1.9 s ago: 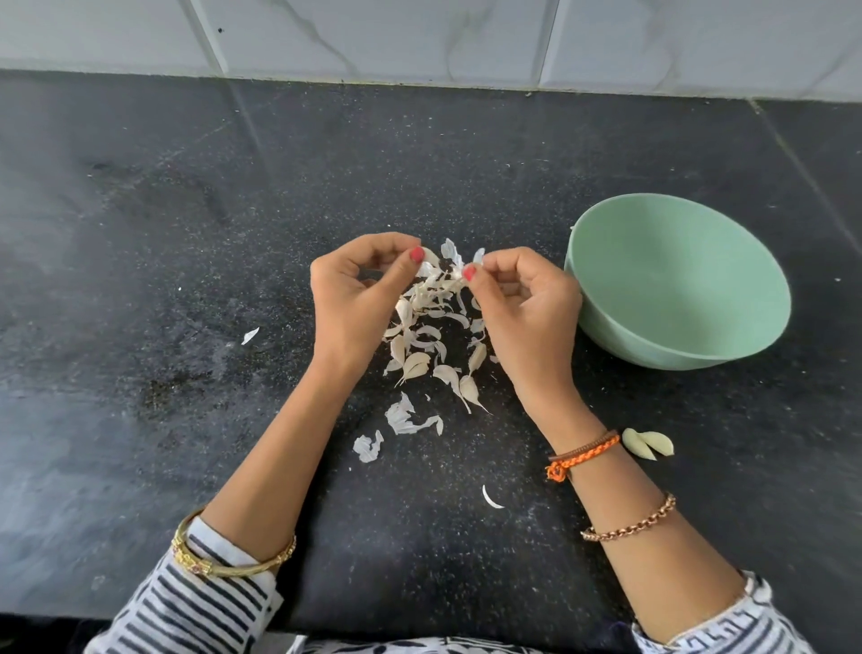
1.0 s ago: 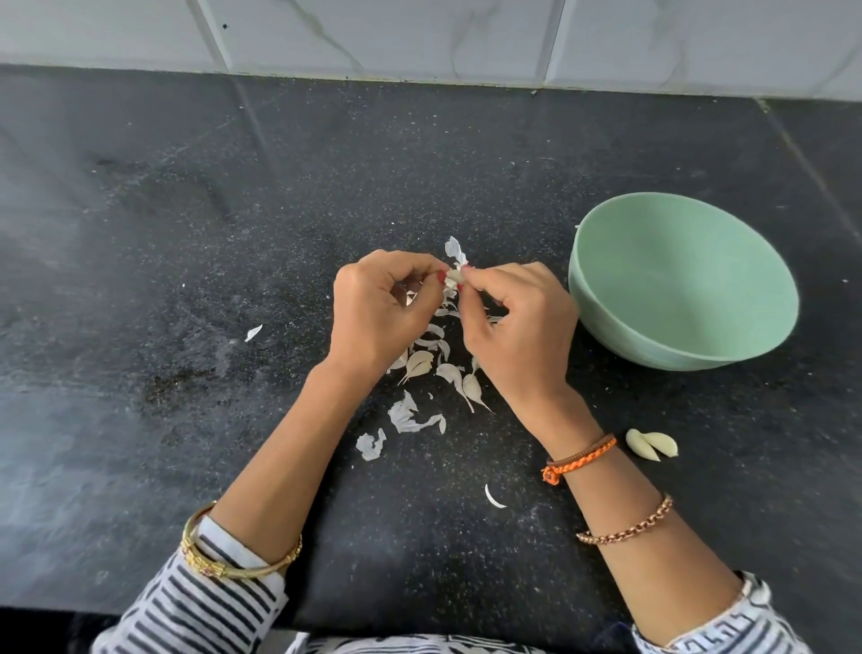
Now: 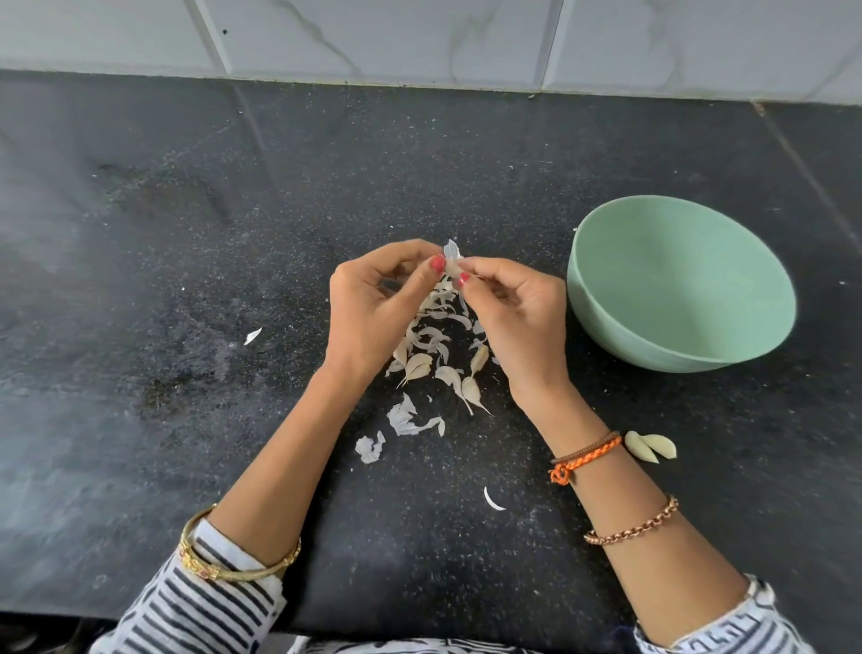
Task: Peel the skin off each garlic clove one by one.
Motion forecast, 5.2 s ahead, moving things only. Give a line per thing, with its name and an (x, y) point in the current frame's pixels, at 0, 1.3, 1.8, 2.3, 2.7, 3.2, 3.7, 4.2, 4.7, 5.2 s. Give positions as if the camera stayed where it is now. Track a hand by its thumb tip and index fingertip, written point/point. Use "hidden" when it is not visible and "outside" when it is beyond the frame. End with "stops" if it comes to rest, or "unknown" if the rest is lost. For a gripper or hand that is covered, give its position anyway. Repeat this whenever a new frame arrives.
small garlic clove: (453, 268) (457, 270) (442, 269) (454, 262) (458, 275) (460, 280) (457, 286) (456, 282) (437, 300) (457, 274)
left hand: (443, 257)/(449, 249) (449, 255)/(458, 256) (433, 245)/(433, 250) (434, 252)/(436, 274) (448, 270)/(457, 271) (453, 280)/(463, 271) (445, 278)/(450, 288) (452, 283)/(463, 285) (426, 260)/(434, 263) (458, 264)/(445, 275)
right hand: (457, 273)/(446, 254) (463, 275)/(457, 262) (447, 278)/(445, 269) (461, 269)/(454, 263) (461, 269)/(460, 262) (469, 273)/(457, 266) (464, 275)/(447, 269) (461, 269)/(456, 269) (435, 291)/(433, 271) (456, 271)/(454, 261)

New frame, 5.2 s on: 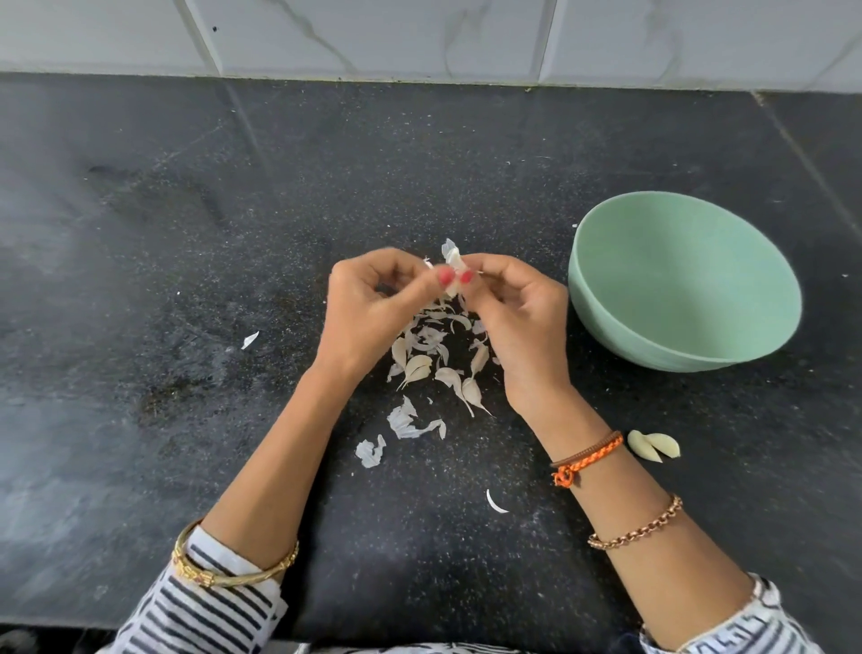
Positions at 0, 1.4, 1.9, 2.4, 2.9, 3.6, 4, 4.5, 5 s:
small garlic clove: (455, 274) (431, 265) (434, 269) (442, 281) (459, 267) (421, 255) (438, 272) (450, 280) (419, 266)
left hand: (456, 265)/(443, 275) (429, 256)/(434, 247) (427, 253)/(429, 263) (428, 248)/(427, 301) (436, 249)/(437, 244) (403, 236)/(416, 242) (427, 248)/(437, 252) (443, 261)/(448, 259) (406, 240)/(416, 251)
right hand: (454, 271)/(452, 261) (465, 270)/(453, 253) (440, 267)/(446, 258) (455, 273)/(451, 285) (470, 265)/(462, 280) (450, 260)/(455, 294) (448, 268)/(445, 274) (460, 275)/(459, 288) (437, 280)/(451, 278)

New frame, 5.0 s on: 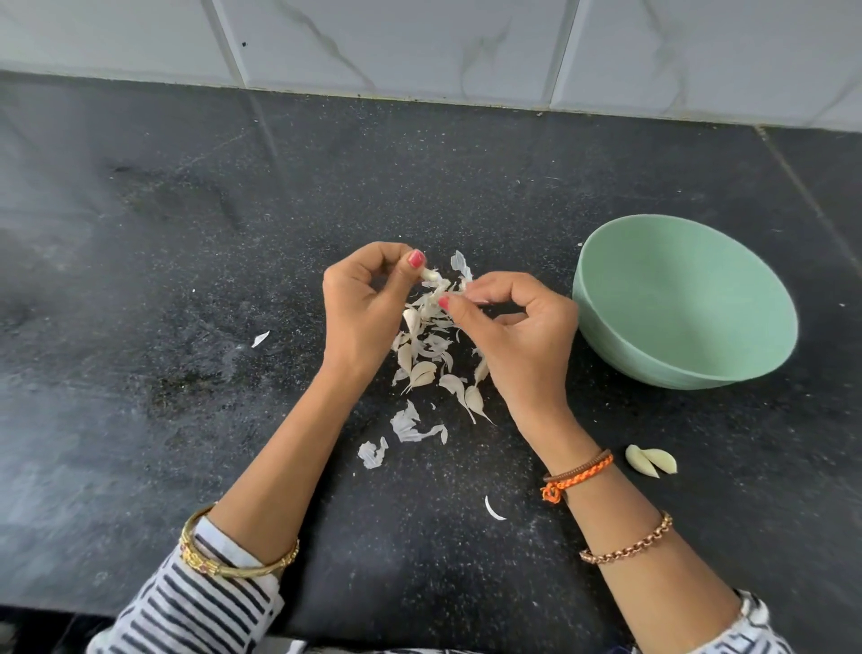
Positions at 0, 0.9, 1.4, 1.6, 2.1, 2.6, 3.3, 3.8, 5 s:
small garlic clove: (430, 275) (459, 273) (505, 356) (579, 436) (640, 462) (620, 479) stops
garlic clove with papery tail: (481, 371) (481, 371) (481, 371) (481, 371) (481, 371) (481, 371) (474, 349) (472, 296) (492, 286)
left hand: (418, 250)/(427, 260) (418, 249)/(445, 261) (468, 293)/(455, 230) (468, 325)/(463, 276) (457, 334)/(469, 324) (443, 329)/(456, 316) (442, 284)/(460, 276) (426, 255)/(440, 240) (481, 280)/(489, 283)
right hand: (446, 289)/(460, 288) (469, 284)/(473, 258) (508, 369)/(512, 352) (586, 445)/(587, 440) (651, 472)/(649, 456) (598, 462)/(600, 428) (466, 351)/(472, 341) (464, 303)/(460, 270) (500, 280)/(495, 273)

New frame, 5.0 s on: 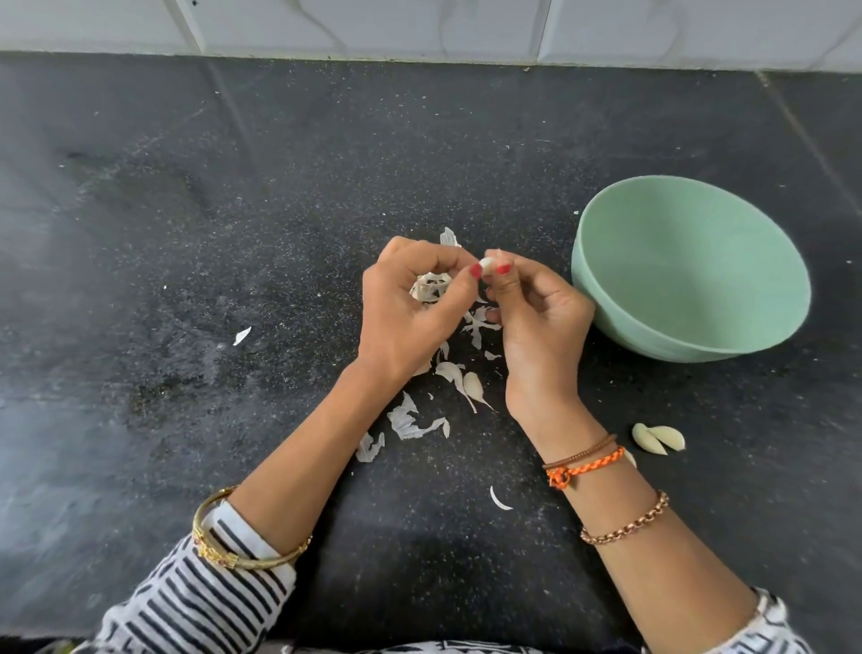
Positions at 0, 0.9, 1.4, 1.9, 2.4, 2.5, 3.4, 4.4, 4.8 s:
garlic clove with papery tail: (486, 266) (469, 271) (473, 261) (466, 269) (465, 264) (477, 257) (468, 262) (467, 275) (466, 278)
left hand: (475, 261)/(483, 263) (458, 267)/(469, 270) (457, 265)/(462, 249) (447, 279)/(418, 271) (448, 276)/(424, 257) (456, 275)/(435, 261) (465, 257)/(477, 251) (450, 268)/(467, 259) (443, 271)/(456, 273)
right hand: (495, 259)/(489, 251) (474, 272)/(469, 262) (475, 266)/(469, 248) (475, 273)/(471, 258) (469, 264)/(467, 240) (474, 263)/(471, 243) (469, 269)/(468, 254) (459, 286)/(452, 279) (465, 289)/(457, 275)

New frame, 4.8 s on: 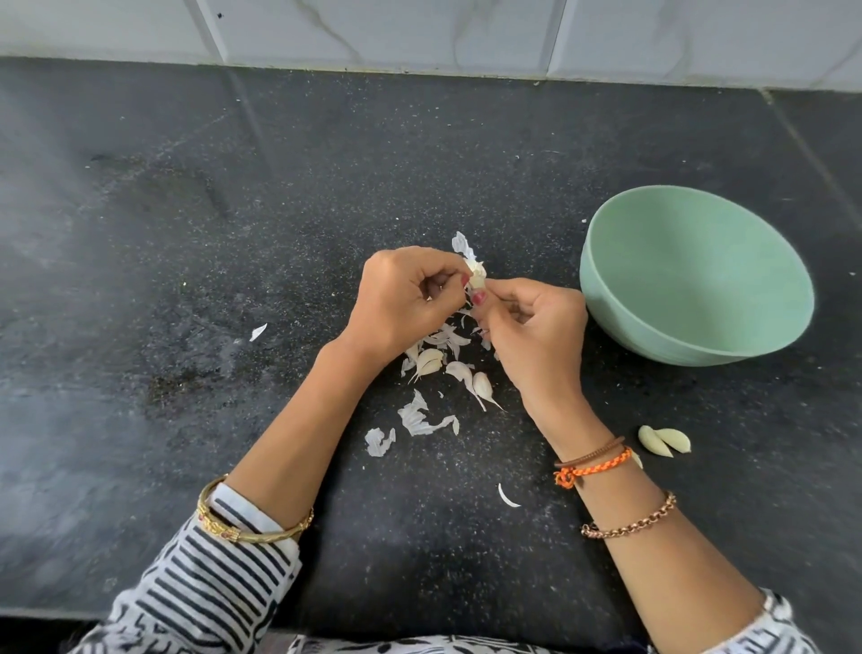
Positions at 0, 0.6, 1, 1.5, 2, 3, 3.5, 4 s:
left hand: (455, 273)/(467, 276) (431, 260)/(430, 291) (474, 265)/(475, 269) (466, 271)/(475, 268) (462, 263)/(467, 265) (452, 280)/(450, 290) (464, 261)/(466, 263) (462, 261)/(468, 258)
right hand: (476, 291)/(468, 277) (464, 284)/(460, 278) (484, 274)/(479, 264) (475, 286)/(469, 272) (482, 277)/(476, 272) (473, 278)/(469, 255) (480, 276)/(478, 259) (468, 278)/(473, 260)

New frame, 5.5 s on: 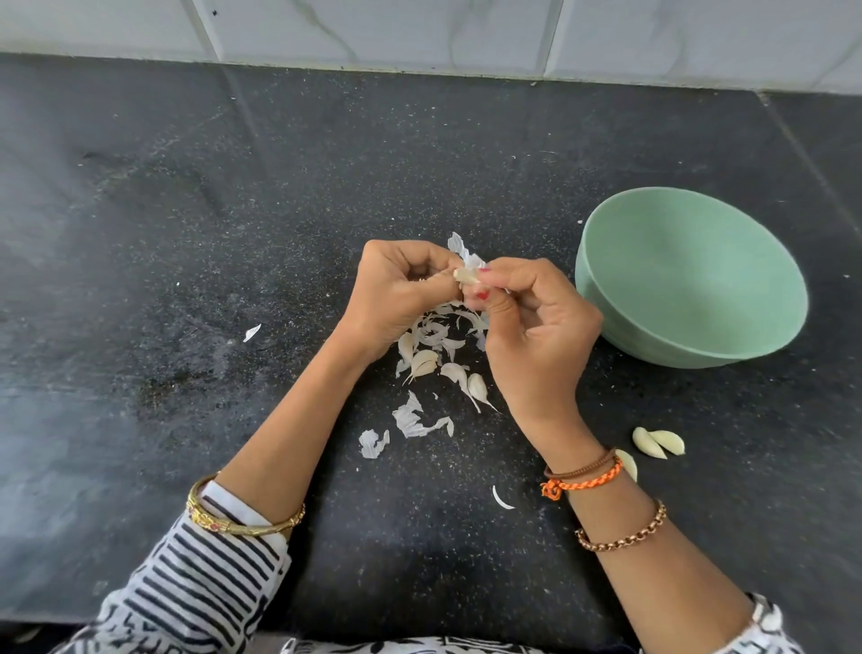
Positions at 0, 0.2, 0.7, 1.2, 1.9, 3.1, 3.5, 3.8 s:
garlic clove with papery tail: (467, 276) (494, 264) (480, 273) (480, 277) (477, 285) (465, 272) (477, 278) (476, 279)
left hand: (468, 285)/(467, 280) (421, 249)/(416, 275) (465, 270)/(476, 249) (469, 265)/(478, 261) (462, 283)/(466, 288) (441, 243)/(455, 216) (476, 266)/(481, 256) (478, 285)/(476, 267)
right hand: (485, 274)/(477, 263) (501, 258)/(496, 252) (490, 277)/(487, 258) (485, 278)/(490, 260) (480, 289)/(482, 269) (477, 275)/(476, 268) (481, 272)/(481, 262) (480, 274)/(485, 276)

